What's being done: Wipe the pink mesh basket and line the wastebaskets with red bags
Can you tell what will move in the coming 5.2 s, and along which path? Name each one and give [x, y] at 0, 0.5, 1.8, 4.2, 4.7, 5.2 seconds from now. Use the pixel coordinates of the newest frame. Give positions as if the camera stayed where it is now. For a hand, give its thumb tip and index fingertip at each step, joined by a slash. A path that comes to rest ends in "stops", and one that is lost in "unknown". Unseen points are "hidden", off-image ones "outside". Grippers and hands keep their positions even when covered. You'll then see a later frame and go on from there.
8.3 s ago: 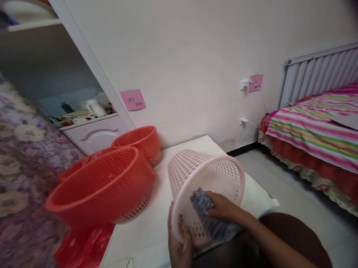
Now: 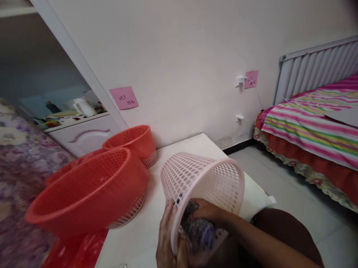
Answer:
pink mesh basket: [201, 199] [189, 199] [194, 192] [208, 205] [201, 200] [201, 207]
gray-purple cleaning cloth: [199, 229] [202, 184] [199, 183] hidden hidden [213, 232]
left hand: [177, 232]/[174, 209] [169, 219]/[168, 194] [179, 221]/[166, 203] [206, 249]/[203, 213] [182, 233]/[190, 202] [181, 248]/[178, 223]
right hand: [191, 221]/[181, 211] [213, 192]/[202, 180] [210, 190]/[202, 179] unknown

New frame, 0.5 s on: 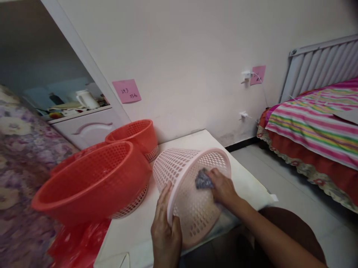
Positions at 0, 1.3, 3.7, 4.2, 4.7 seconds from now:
pink mesh basket: [191, 194] [196, 187] [211, 200] [204, 195] [203, 202]
gray-purple cleaning cloth: [204, 180] [200, 179] hidden hidden [214, 226]
left hand: [172, 212]/[171, 188] [181, 214]/[168, 197] [209, 243]/[206, 208] [184, 226]/[194, 196] [183, 240]/[180, 216]

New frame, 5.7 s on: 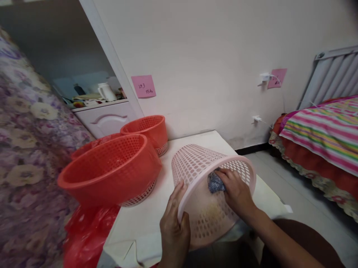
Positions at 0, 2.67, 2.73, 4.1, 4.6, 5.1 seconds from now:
pink mesh basket: [211, 192] [219, 193] [219, 193] [198, 201] [189, 193] [181, 185]
gray-purple cleaning cloth: [216, 182] hidden [228, 244] [254, 246] [273, 212] [254, 194]
left hand: [180, 212]/[184, 187] [207, 234]/[211, 205] [209, 235]/[212, 207] [164, 239]/[159, 211] unknown

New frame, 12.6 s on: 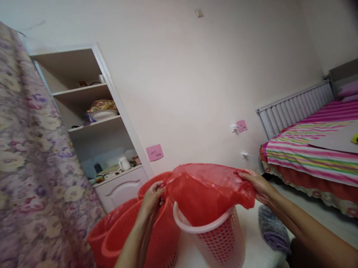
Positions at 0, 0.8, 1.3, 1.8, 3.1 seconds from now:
red plastic bag: [208, 192] [214, 217] [217, 224] [206, 218] [218, 222]
left hand: [168, 187]/[167, 186] [204, 258]/[202, 257] unknown
right hand: [237, 174]/[236, 173] [242, 186]/[239, 190] [237, 182]/[236, 182] [238, 186]/[235, 182] [245, 190]/[234, 182]

